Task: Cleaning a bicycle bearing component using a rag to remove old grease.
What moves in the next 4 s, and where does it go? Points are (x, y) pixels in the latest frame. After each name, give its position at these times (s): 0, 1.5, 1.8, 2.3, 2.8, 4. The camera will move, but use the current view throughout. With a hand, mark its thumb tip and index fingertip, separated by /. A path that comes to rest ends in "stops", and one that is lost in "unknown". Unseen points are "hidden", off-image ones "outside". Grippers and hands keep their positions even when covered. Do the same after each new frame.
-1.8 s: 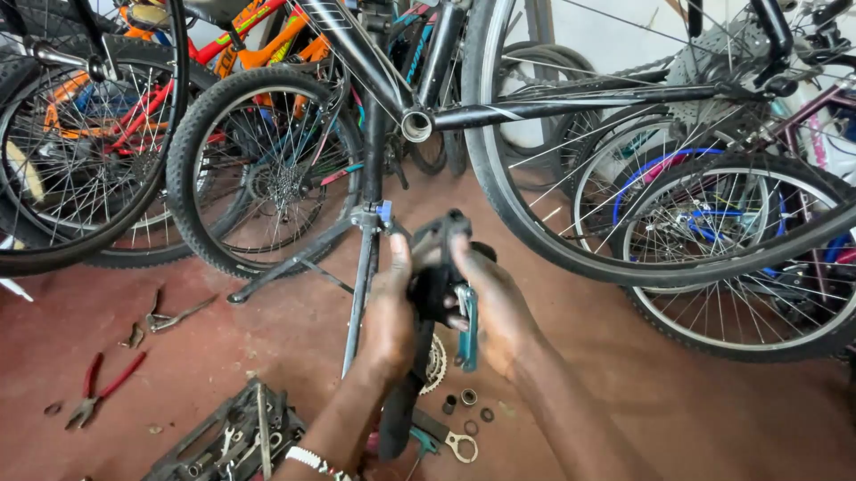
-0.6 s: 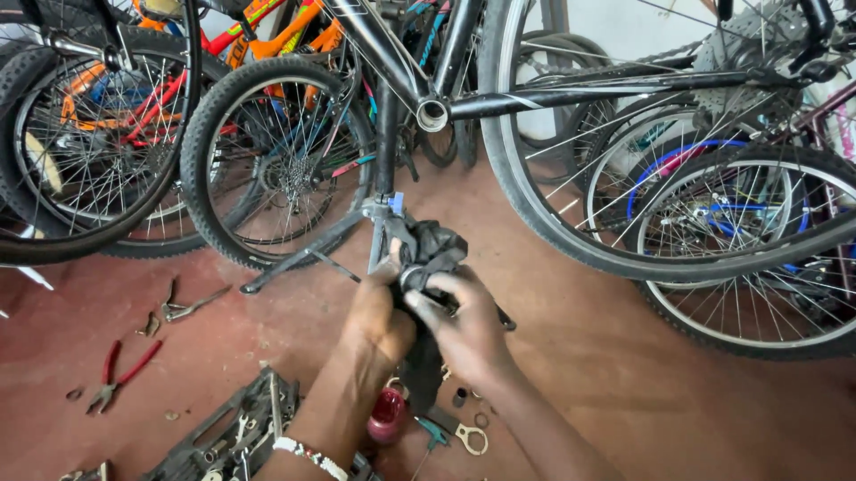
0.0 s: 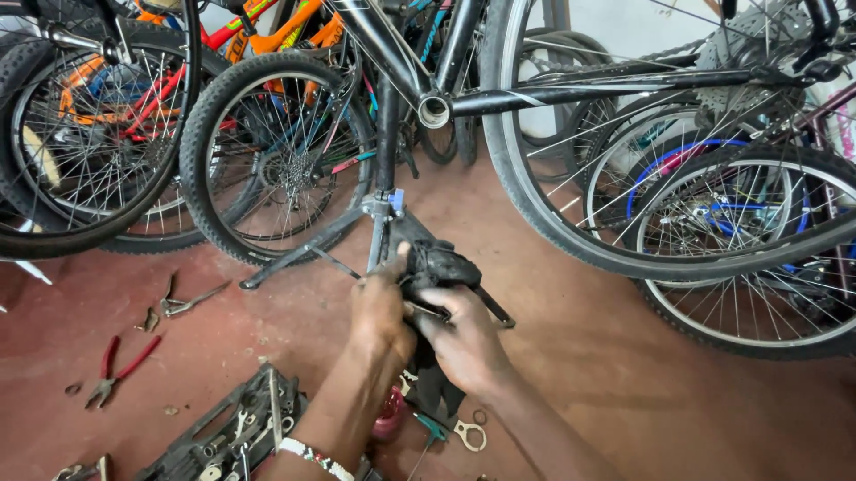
black rag: (436, 307) (438, 278) (438, 279) (435, 314) (426, 291) (429, 316)
teal-handled tool: (431, 311) (438, 307) (454, 292) (432, 308) (435, 299) hidden
left hand: (415, 252)/(418, 257) (420, 256)/(413, 270) (430, 261)/(441, 261) (418, 263)/(419, 269) (417, 268)/(425, 259) (434, 246)/(442, 246)
right hand: (412, 312)/(396, 309) (438, 301)/(436, 293) (430, 283)/(465, 272) (435, 311)/(432, 287) (435, 302)/(441, 300) (411, 272)/(419, 275)

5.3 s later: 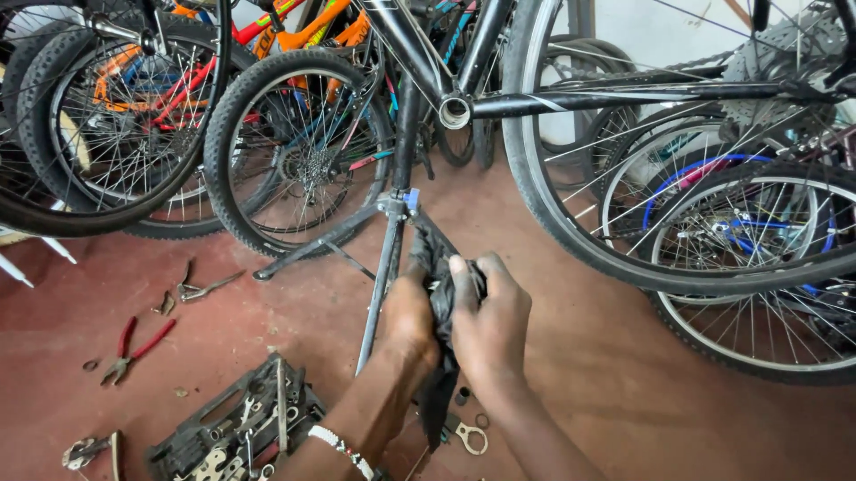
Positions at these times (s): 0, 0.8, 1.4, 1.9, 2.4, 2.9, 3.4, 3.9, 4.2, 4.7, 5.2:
black rag: (439, 321) (468, 315) (476, 354) (478, 344) (452, 366) (457, 389) (478, 360) (466, 364) (490, 364) (463, 361) (459, 353)
silver threaded bearing cup: (475, 278) (497, 256) (473, 252) (475, 256) (458, 265) (466, 275) (484, 280) (480, 274) (498, 291) (467, 247) (458, 245)
left hand: (431, 253)/(442, 258) (427, 293)/(412, 246) (485, 262)/(479, 254) (492, 266)/(479, 255) (466, 278)/(462, 271) (470, 302)/(471, 296) (494, 299)/(488, 296) (473, 296)/(476, 290) (510, 301)/(513, 280) (466, 252)/(454, 226) (448, 240)/(459, 236)
right hand: (463, 255)/(469, 292) (492, 233)/(501, 238) (501, 258)/(501, 272) (510, 249)/(511, 233) (475, 272)/(467, 256) (475, 277)/(480, 271) (501, 260)/(504, 259) (491, 260)/(502, 261) (500, 272)/(495, 290) (483, 250)/(485, 248) (469, 251)/(478, 239)

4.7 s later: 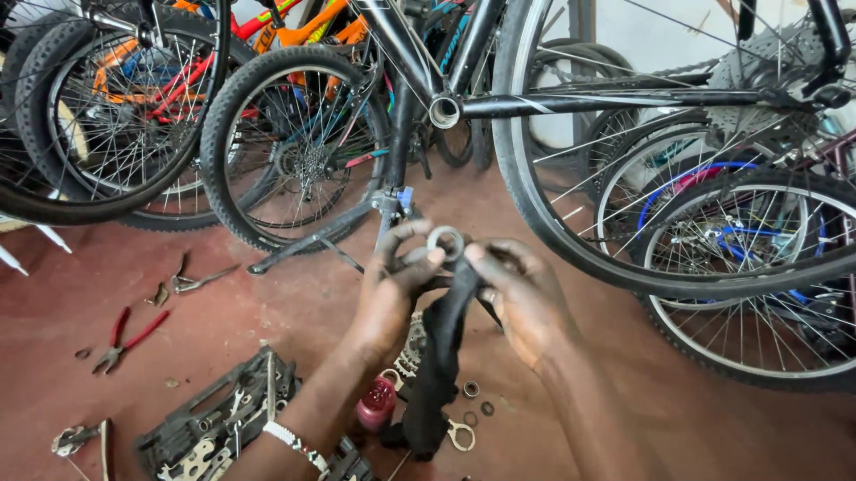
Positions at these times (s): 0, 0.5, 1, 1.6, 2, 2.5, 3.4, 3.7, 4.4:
black rag: (439, 354) (433, 346) (444, 360) (435, 350) (459, 363) (415, 362) (431, 336) stops
silver threaded bearing cup: (445, 243) (437, 241) (464, 248) (451, 241) (472, 268) (443, 244) (499, 239) (462, 245) hidden
left hand: (443, 248)/(434, 222) (429, 236)/(440, 233) (465, 254)/(461, 232) (456, 245)/(454, 232) (473, 266)/(473, 255) (434, 228)/(447, 234) (441, 244)/(437, 236) (442, 254)/(434, 251) (449, 265)/(447, 245)
right hand: (461, 246)/(464, 245) (446, 247)/(455, 236) (483, 238)/(492, 235) (469, 242)/(471, 230) (485, 244)/(486, 235) (441, 270)/(456, 252) (478, 253)/(498, 223) (459, 269)/(467, 221) (462, 240)/(447, 234)

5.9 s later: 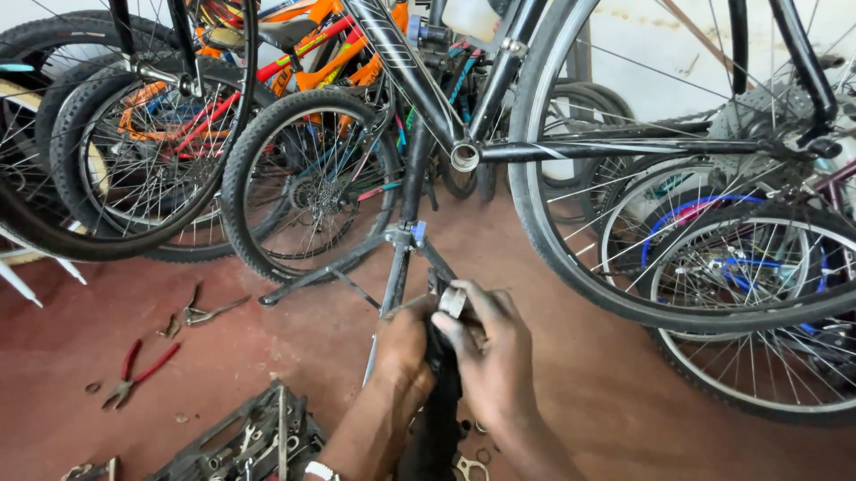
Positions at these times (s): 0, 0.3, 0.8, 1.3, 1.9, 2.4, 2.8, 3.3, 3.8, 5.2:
black rag: (439, 387) (445, 381) (456, 368) (442, 356) (515, 374) (490, 360) (491, 368) (482, 407) (475, 405) (488, 377)
silver threaded bearing cup: (452, 302) (480, 286) (483, 275) (445, 263) (430, 268) (457, 272) (469, 272) (467, 280) (464, 288) (462, 285)
left hand: (445, 299)/(443, 304) (453, 304)/(448, 311) (459, 300)/(464, 309) (429, 247)/(455, 262) (409, 256)/(448, 245) (444, 258)/(466, 256) (466, 268)/(475, 266) (467, 274)/(474, 297) (455, 267)/(459, 297) (439, 268)/(473, 280)
right hand: (439, 315)/(448, 286) (465, 293)/(475, 280) (468, 287)/(483, 262) (440, 308)/(449, 294) (486, 302)/(506, 331) (491, 287)/(498, 281) (502, 289)/(500, 285) (471, 313)/(459, 297) (463, 315)/(461, 289) (499, 279)/(488, 278)

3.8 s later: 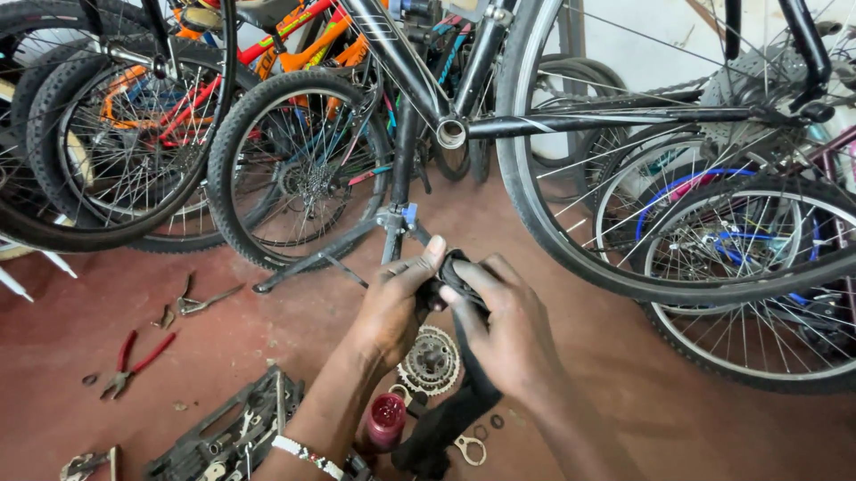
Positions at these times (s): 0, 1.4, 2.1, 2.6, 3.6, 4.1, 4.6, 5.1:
black rag: (465, 381) (476, 353) (463, 367) (459, 355) (468, 349) (470, 352) (458, 340) (456, 341)
silver threaded bearing cup: (452, 265) (450, 263) (459, 272) (450, 273) (460, 281) (433, 256) (447, 254) (440, 266)
left hand: (442, 244)/(447, 274) (427, 246)/(461, 257) (439, 250)/(454, 269) (439, 268)/(439, 264) (448, 259)/(452, 282) (412, 249)/(435, 252) (429, 244)/(443, 250) (432, 241)/(434, 266)
right hand: (451, 292)/(449, 266) (486, 253)/(475, 253) (482, 276)/(477, 257) (470, 280)/(459, 261) (487, 279)/(470, 280) (471, 279)/(473, 299) (463, 267)/(467, 271) (450, 275)/(453, 274)

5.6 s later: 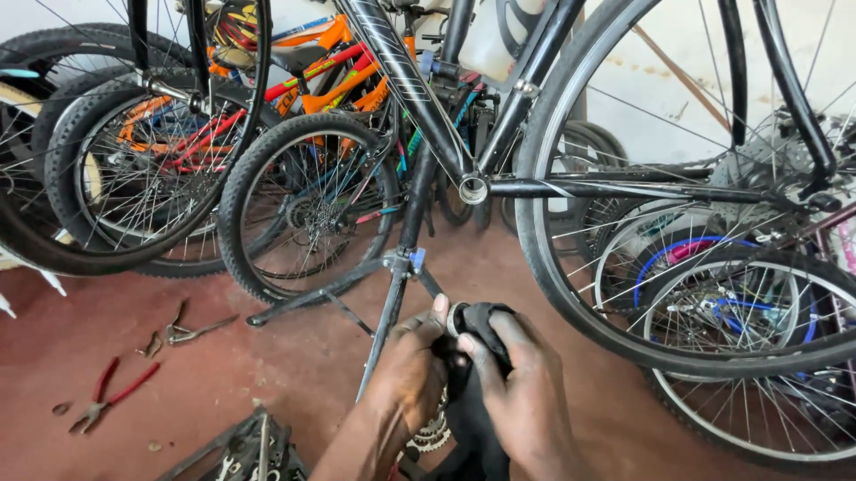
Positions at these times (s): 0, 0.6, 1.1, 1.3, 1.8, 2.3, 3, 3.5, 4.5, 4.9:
black rag: (471, 401) (467, 396) (475, 418) (472, 419) (468, 421) (473, 415) (464, 399) outside outside (461, 449)
silver threaded bearing cup: hidden hidden hidden hidden hidden hidden (486, 470) hidden hidden (415, 369)
left hand: (447, 299)/(446, 328) (439, 298)/(446, 318) (448, 310)/(457, 325) (448, 304)/(455, 329) (448, 303)/(447, 331) (451, 302)/(451, 330) (438, 306)/(454, 324) (454, 447)/(455, 453) (398, 428)/(387, 400) (394, 352)/(418, 363)
right hand: (468, 336)/(475, 328) (474, 333)/(483, 338) (487, 325)/(490, 339) (491, 344)/(478, 330) (480, 360)/(463, 344) (496, 354)/(477, 337) (461, 337)/(451, 333) (470, 445)/(463, 439) (451, 448)/(477, 462) (514, 368)/(506, 363)

